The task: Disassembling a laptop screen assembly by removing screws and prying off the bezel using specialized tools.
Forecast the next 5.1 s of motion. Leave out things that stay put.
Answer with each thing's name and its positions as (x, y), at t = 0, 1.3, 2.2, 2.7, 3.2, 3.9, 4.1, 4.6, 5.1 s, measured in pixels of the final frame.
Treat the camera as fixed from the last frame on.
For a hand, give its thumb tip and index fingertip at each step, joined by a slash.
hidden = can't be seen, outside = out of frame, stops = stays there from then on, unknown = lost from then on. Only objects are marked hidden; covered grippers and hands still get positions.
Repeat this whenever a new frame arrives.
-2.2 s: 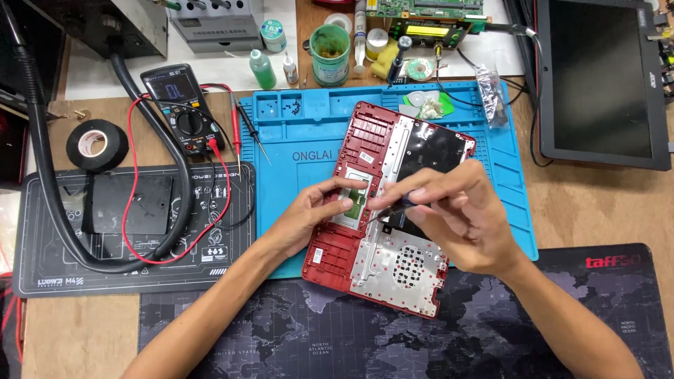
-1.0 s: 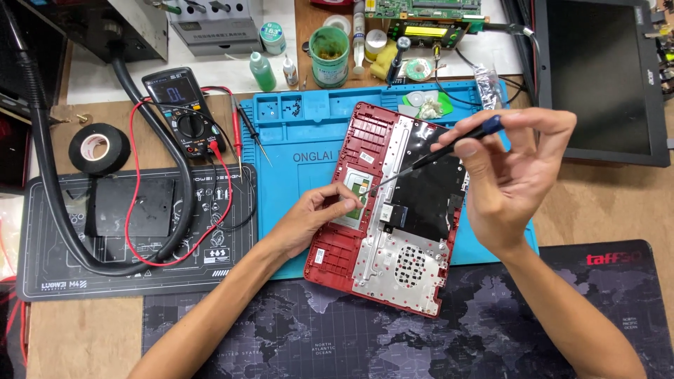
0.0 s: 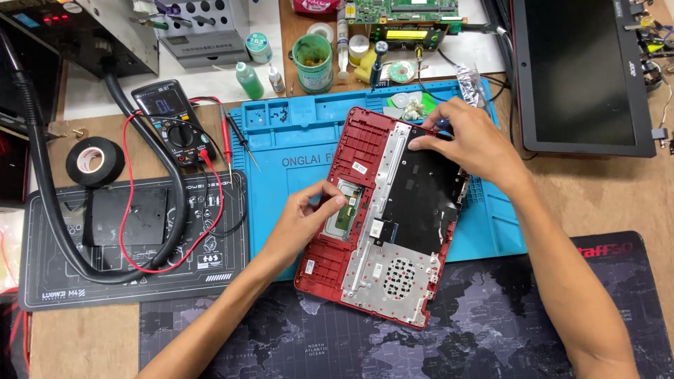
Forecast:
red laptop palmrest case: (383, 217) (387, 220) (386, 223) (386, 222) (382, 217) (372, 231) (370, 238) stops
black screwdriver with blue cap: (440, 126) (444, 136) (442, 138) (444, 141) (454, 127) (410, 137) (414, 124) (430, 171) (450, 210)
touchpad module with green circuit board: (344, 211) (344, 211) (344, 211) (344, 211) (348, 221) (261, 218) (278, 219) (339, 208) (411, 217)
left hand: (346, 198)/(348, 204) (319, 106)/(323, 105) (312, 105)/(321, 107) (320, 107)/(329, 104) (318, 138)/(346, 165) (263, 195)/(267, 176) (279, 201)/(288, 175) (340, 196)/(364, 159) (495, 169)/(489, 174)
right hand: (414, 145)/(427, 130) (421, 147)/(430, 135) (417, 148)/(425, 137) (418, 149)/(426, 137) (423, 145)/(430, 127) (386, 153)/(396, 143) (403, 139)/(400, 129) (415, 181)/(431, 159) (475, 192)/(467, 182)

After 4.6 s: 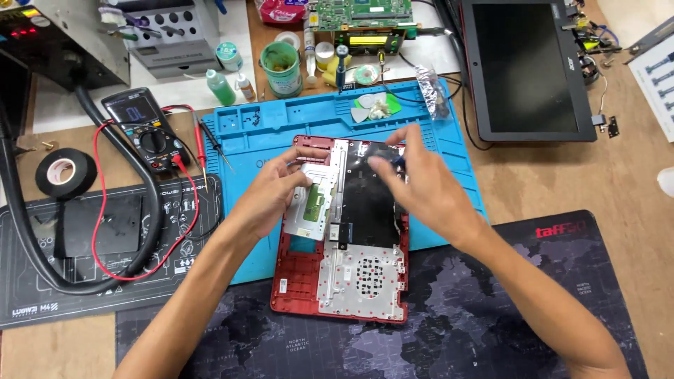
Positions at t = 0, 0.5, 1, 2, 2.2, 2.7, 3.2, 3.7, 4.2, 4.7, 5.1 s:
black screwdriver with blue cap: (396, 163) (418, 200) stops
touchpad module with green circuit board: (312, 202) (380, 202) (487, 122) (501, 124) (387, 170) (84, 330) (46, 348) (106, 299) (338, 210) (385, 201) (371, 205)
Acer laptop screen assembly: (524, 68) (524, 68) (524, 68) (575, 54) (484, 78) (206, 227) (152, 270) (133, 261) stops
left hand: (309, 188)/(330, 152) (443, 150)/(440, 156) (499, 71)/(473, 69) (516, 65)/(513, 61) (416, 92)/(420, 77) (110, 261)/(106, 256) (60, 282)/(60, 278) (94, 225)/(117, 232) (288, 199)/(274, 181) (292, 208)/(294, 174) (290, 212)/(292, 167)
right hand: (378, 169)/(391, 148) (433, 176)/(427, 169) (575, 72)/(580, 67) (630, 41)/(634, 31) (549, 66)/(559, 44) (249, 244)/(257, 214) (171, 267)/(188, 248) (185, 276)/(182, 261) (343, 204)/(347, 208) (390, 190)/(395, 200) (386, 202)/(398, 172)

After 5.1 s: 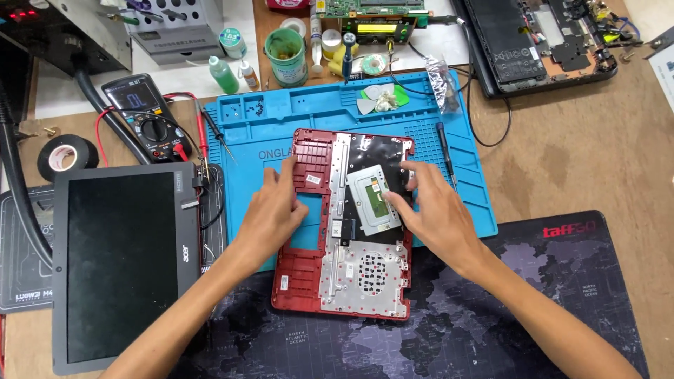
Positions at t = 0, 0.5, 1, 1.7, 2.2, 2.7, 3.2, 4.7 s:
red laptop palmrest case: (343, 223) (344, 230) (404, 148) outside (542, 12) (537, 14) (531, 14) (520, 17)
touchpad module with green circuit board: (374, 199) (375, 204) (414, 104) outside outside outside outside outside
left hand: (291, 204)/(294, 159) (283, 198)/(284, 175) (305, 133)/(291, 118) outside outside outside outside (394, 87)/(384, 95)
right hand: (389, 197)/(403, 166) (401, 216)/(416, 178) (460, 101)/(464, 37) outside (576, 8)/outside (571, 7)/outside (580, 4)/outside (389, 73)/(382, 72)

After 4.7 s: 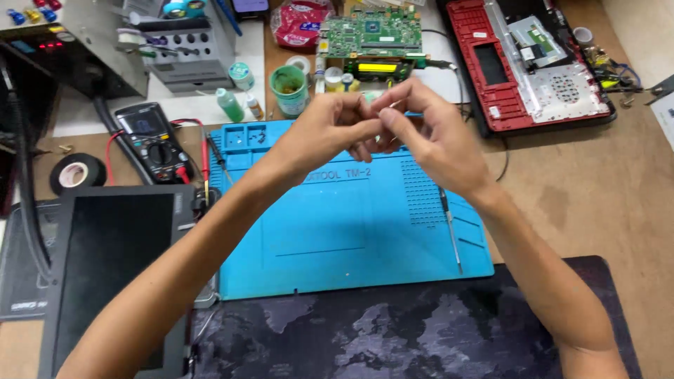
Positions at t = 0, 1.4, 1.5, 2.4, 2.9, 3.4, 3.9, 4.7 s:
Acer laptop screen assembly: (118, 279) (175, 260) (192, 252) (289, 201) (298, 202) (304, 203) (307, 204) (302, 208)
left hand: (387, 125)/(377, 132) (82, 206)/(78, 189) (117, 188)/(117, 167) (328, 143)/(334, 126) (329, 152)/(330, 137) (218, 146)/(223, 146) (224, 150)/(222, 147) (209, 146)/(215, 114)
right hand: (381, 112)/(375, 110) (200, 249)/(210, 233) (224, 254)/(234, 238) (324, 285)/(320, 267) (336, 246)/(331, 237) (300, 171)/(300, 154) (277, 158)/(298, 147) (272, 163)/(299, 152)

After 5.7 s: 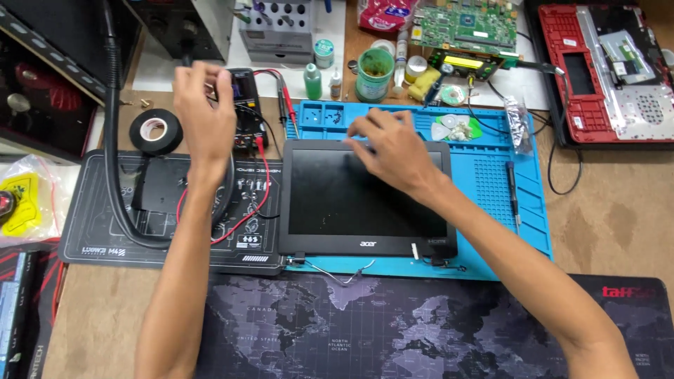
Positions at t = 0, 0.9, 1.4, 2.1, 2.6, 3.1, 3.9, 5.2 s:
black screwdriver with blue cap: (515, 205) (515, 205) (515, 205) (515, 205) (519, 219) (521, 177) (452, 78) hidden
left hand: (222, 71)/(226, 78) (236, 78)/(233, 77) (237, 79)/(234, 77) (256, 89)/(243, 63) (487, 207)/(487, 197) (508, 183)/(506, 183) (402, 118)/(400, 110) (281, 30)/(287, 25)
right hand: (347, 142)/(353, 138) (250, 122)/(257, 121) (255, 111)/(255, 124) (375, 146)/(378, 136) (513, 190)/(523, 163) (517, 152)/(521, 139) (459, 67)/(473, 55) (301, 30)/(298, 18)

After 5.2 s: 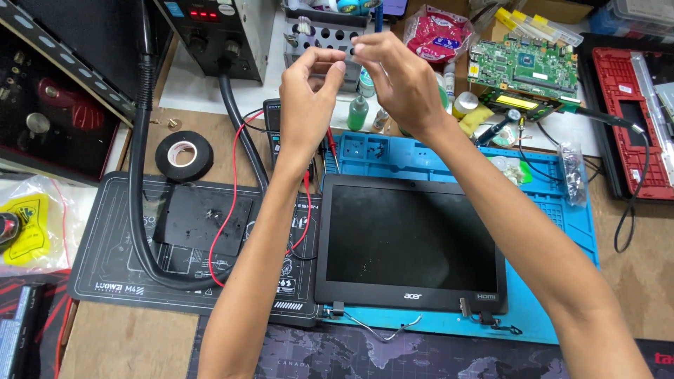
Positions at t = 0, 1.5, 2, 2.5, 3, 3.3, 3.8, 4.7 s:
Acer laptop screen assembly: (411, 242) (411, 242) (411, 242) (411, 242) (411, 242) (411, 242) (411, 242) (434, 239)
thin black pry tool: hidden hidden hidden hidden (433, 147) (509, 171) (544, 188) (623, 322)
left hand: (342, 62)/(347, 57) (327, 53)/(337, 49) (329, 55)/(338, 51) (332, 49)/(340, 34) (446, 115)/(427, 136) (456, 164)/(429, 172) (424, 197)/(409, 182) (409, 256)/(436, 253)
right hand: (360, 61)/(362, 51) (335, 73)/(344, 40) (345, 53)/(348, 34) (350, 27)/(354, 12) (444, 84)/(423, 73) (490, 170)/(487, 171) (524, 190)/(509, 194) (579, 283)/(555, 282)

